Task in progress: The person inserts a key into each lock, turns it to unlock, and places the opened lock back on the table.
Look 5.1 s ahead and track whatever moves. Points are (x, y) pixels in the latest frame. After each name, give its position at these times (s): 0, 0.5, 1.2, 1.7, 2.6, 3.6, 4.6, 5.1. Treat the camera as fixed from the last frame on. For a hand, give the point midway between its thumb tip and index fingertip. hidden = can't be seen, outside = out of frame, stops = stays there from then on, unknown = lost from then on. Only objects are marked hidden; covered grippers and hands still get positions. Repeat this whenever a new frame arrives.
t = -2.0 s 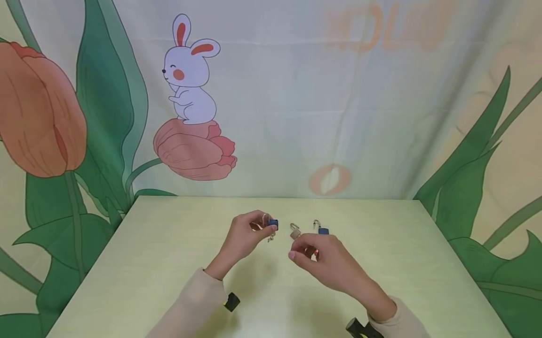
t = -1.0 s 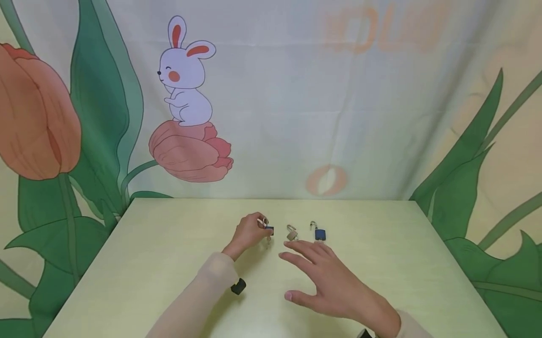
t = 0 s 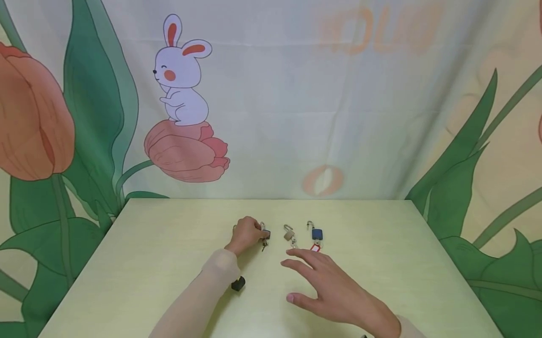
small metal keys: hidden hidden hidden (237, 245) (239, 245) hidden hidden (246, 214)
left hand: (260, 227) (260, 215) (253, 210) (244, 211) (237, 214) stops
right hand: (278, 267) (282, 257) (273, 233) (249, 220) (234, 232) (236, 234) (237, 226) (243, 212)

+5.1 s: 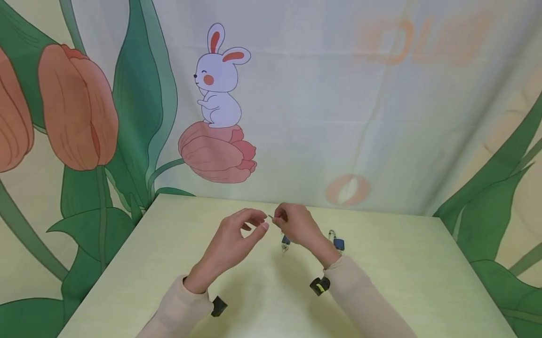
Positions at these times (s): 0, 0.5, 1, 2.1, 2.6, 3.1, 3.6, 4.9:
small metal keys: (271, 217) (288, 212) (297, 227) (299, 235) (300, 238) (308, 238) (315, 239) (323, 243)
left hand: (262, 216) (269, 218) (285, 222) (292, 229) (292, 230) (271, 208) (259, 209) (258, 226)
right hand: (268, 215) (284, 212) (294, 226) (293, 233) (293, 236) (299, 235) (305, 237) (311, 241)

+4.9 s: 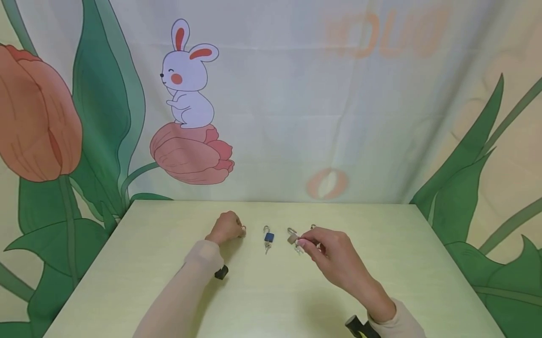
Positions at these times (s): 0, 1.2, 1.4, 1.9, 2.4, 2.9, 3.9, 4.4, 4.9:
small brass padlock: (242, 232) (268, 208) (271, 212) (277, 219) (280, 224) (283, 226) (282, 228) (280, 229) (280, 238)
small metal keys: (301, 238) (295, 230) (293, 230) (285, 230) (286, 231) (289, 233) (286, 237) stops
left hand: (240, 225) (265, 204) (266, 207) (270, 214) (273, 218) (276, 222) (277, 225) (275, 226) (275, 234)
right hand: (289, 236) (286, 229) (282, 230) (277, 229) (278, 231) (278, 231) (277, 235) (281, 227) (278, 230)

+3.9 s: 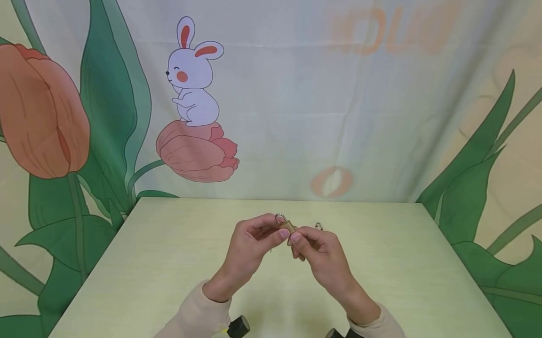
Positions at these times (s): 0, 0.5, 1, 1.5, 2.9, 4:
small brass padlock: (287, 226) (285, 227) (285, 236) hidden (255, 226) (252, 237)
left hand: (281, 223) (280, 224) (280, 233) (279, 231) (253, 219) (248, 227)
right hand: (282, 233) (286, 226) (283, 228) (288, 225) (303, 225) (309, 229)

